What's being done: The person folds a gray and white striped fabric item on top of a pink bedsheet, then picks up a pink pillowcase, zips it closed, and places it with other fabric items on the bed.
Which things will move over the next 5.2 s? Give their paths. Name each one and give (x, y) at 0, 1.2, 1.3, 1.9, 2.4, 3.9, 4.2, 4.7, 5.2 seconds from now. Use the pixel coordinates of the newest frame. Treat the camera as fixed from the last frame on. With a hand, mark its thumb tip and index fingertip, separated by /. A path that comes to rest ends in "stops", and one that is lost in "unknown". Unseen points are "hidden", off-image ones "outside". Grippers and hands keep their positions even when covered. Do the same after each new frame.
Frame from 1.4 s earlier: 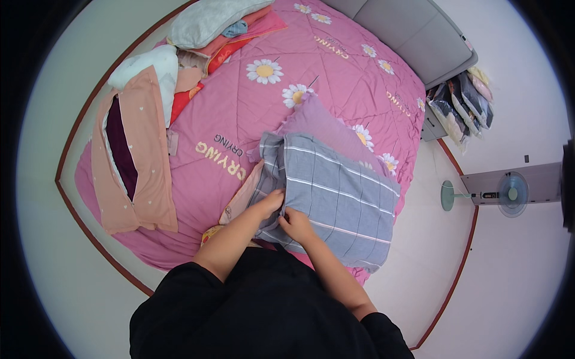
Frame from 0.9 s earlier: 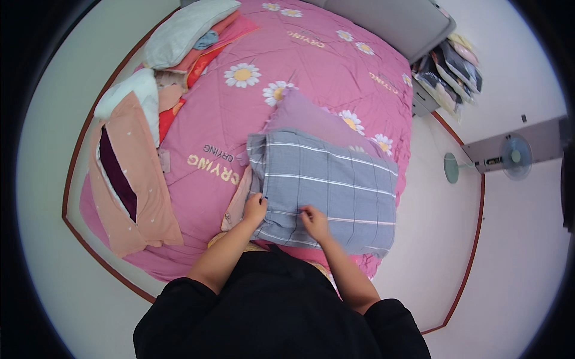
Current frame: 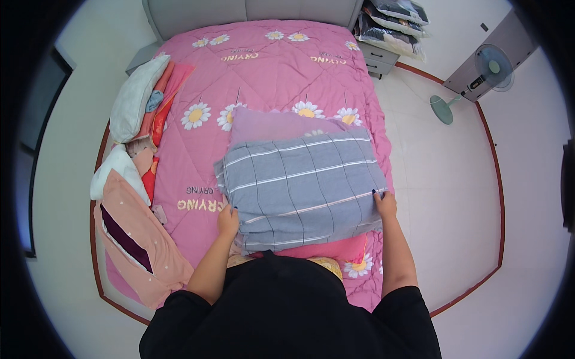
gray striped pillow: (302, 190) (278, 143) (272, 157) (254, 156) (296, 176) (330, 147) (428, 25) (279, 178) (287, 176)
left hand: (235, 209)/(232, 211) (219, 207)/(223, 202) (213, 210)/(217, 206) (173, 201)/(175, 195) (241, 197)/(242, 199) (278, 208)/(273, 192) (269, 193)/(269, 179) (214, 210)/(222, 212) (237, 227)/(235, 225)
right hand: (377, 194)/(386, 195) (346, 53)/(326, 60) (329, 53)/(308, 58) (370, 58)/(362, 67) (387, 193)/(395, 190) (415, 125)/(412, 119) (464, 46)/(482, 40) (270, 225)/(269, 205) (352, 203)/(347, 210)

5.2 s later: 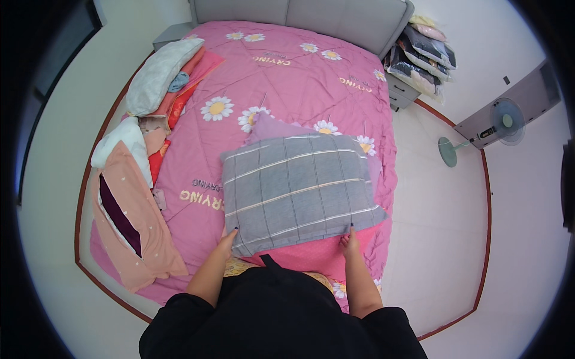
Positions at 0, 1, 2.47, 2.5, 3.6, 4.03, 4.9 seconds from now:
gray striped pillow: (298, 190) (304, 185) (304, 201) (304, 201) (321, 204) (322, 171) (318, 155)
left hand: (238, 230)/(235, 227) (172, 118)/(179, 116) (207, 215)/(210, 215) (207, 214)/(210, 215) (164, 126)/(164, 125) (139, 69)/(146, 69) (184, 29)/(183, 31)
right hand: (352, 227)/(345, 233) (434, 168)/(428, 176) (357, 261)/(347, 260) (356, 261)/(346, 261) (439, 224)/(445, 224) (454, 213)/(456, 211) (459, 166)/(464, 165)

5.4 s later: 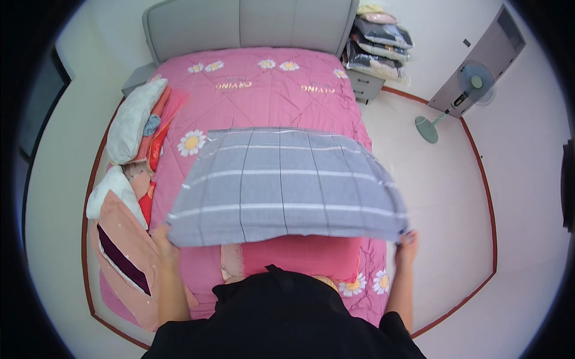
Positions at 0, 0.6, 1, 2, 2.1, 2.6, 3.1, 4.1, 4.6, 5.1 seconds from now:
gray striped pillow: (286, 187) (283, 205) (283, 199) (301, 120) (285, 88) (244, 126) stops
left hand: (166, 225)/(168, 223) (205, 233)/(205, 235) (198, 228)/(199, 226) (169, 144)/(174, 134) (141, 150)/(145, 139) (238, 275)/(237, 271) (208, 258)/(209, 257) (187, 329)/(189, 326) (157, 343)/(157, 342) outside/(169, 358)
right hand: (401, 236)/(409, 234) (353, 227)/(354, 227) (369, 228)/(370, 231) (405, 121)/(396, 111) (417, 124)/(412, 110) (375, 319)/(375, 325) (350, 307)/(350, 304) (325, 346)/(324, 345) (271, 350)/(272, 347) (209, 326)/(213, 324)

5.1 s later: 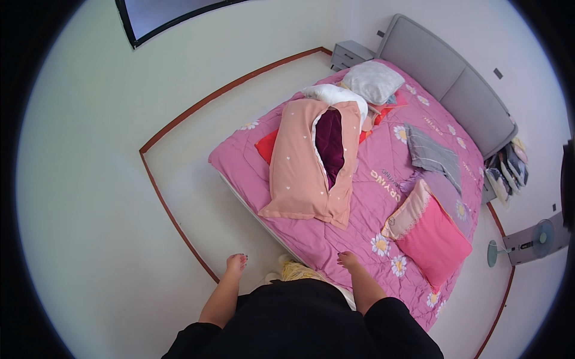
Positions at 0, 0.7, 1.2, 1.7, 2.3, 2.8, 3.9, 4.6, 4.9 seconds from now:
peach pink zippered pillow with hearts: (314, 162) (315, 155) (316, 155) (313, 160) (310, 176) (298, 188) (298, 195) (302, 202) (304, 204)
left hand: (241, 255)/(242, 255) (250, 252)/(252, 251) (256, 239)/(255, 237) (312, 181)/(301, 152) (315, 163)/(316, 146) (308, 185)/(305, 183) (294, 200)/(293, 200) (292, 208)/(291, 207) (287, 218)/(287, 216)
right hand: (337, 253)/(337, 255) (317, 202)/(321, 194) (317, 196)/(320, 198) (340, 151)/(335, 157) (327, 146)/(321, 152) (316, 187)/(314, 186) (316, 191)/(316, 190) (351, 198)/(353, 199) (360, 198)/(362, 200)

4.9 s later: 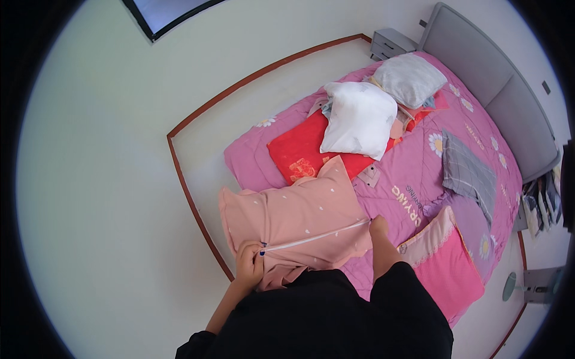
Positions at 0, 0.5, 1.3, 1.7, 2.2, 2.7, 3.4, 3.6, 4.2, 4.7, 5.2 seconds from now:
peach pink zippered pillow with hearts: (298, 226) (302, 229) (303, 231) (295, 240) (309, 216) (348, 219) (337, 230) (343, 233) (354, 265) (488, 183) (468, 182)
left hand: (260, 251)/(260, 249) (261, 250)/(262, 248) (260, 243)/(260, 240) (241, 272)/(249, 277) (197, 210)/(206, 206) (249, 166)/(260, 169) (286, 227)/(282, 225) (297, 220)/(292, 216) (326, 189)/(328, 193) (449, 116)/(450, 113) (325, 214)/(325, 213)
right hand: (373, 219)/(375, 221) (374, 222)/(376, 224) (369, 223)/(371, 224) (357, 233)/(351, 239) (423, 195)/(408, 193) (449, 234)/(446, 227) (376, 272)/(388, 275) (390, 272)/(393, 271) (415, 326)/(413, 322) (504, 291)/(507, 294) (393, 284)/(391, 283)

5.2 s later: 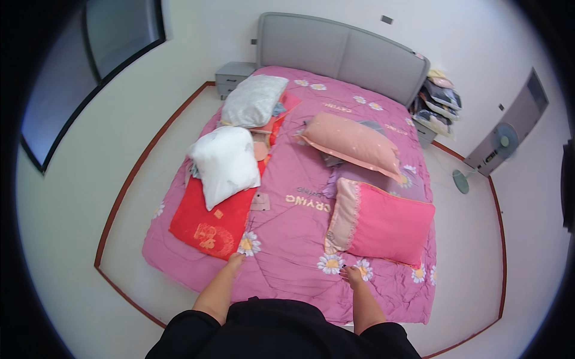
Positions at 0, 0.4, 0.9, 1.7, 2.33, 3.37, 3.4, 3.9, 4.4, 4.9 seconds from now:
left hand: (245, 256)/(245, 255) (210, 258)/(211, 256) (157, 274)/(159, 273) (160, 263)/(164, 264) (102, 231)/(104, 231) (145, 149)/(147, 149) (148, 146)/(150, 146) (183, 125)/(185, 125) (191, 117)/(193, 118) (194, 119)/(196, 121)
right hand: (345, 267)/(343, 268) (301, 267)/(301, 267) (232, 259)/(237, 262) (262, 285)/(273, 287) (153, 235)/(161, 228) (193, 185)/(205, 191) (194, 184)/(206, 190) (208, 161)/(217, 165) (191, 163)/(195, 173) (211, 169)/(214, 183)

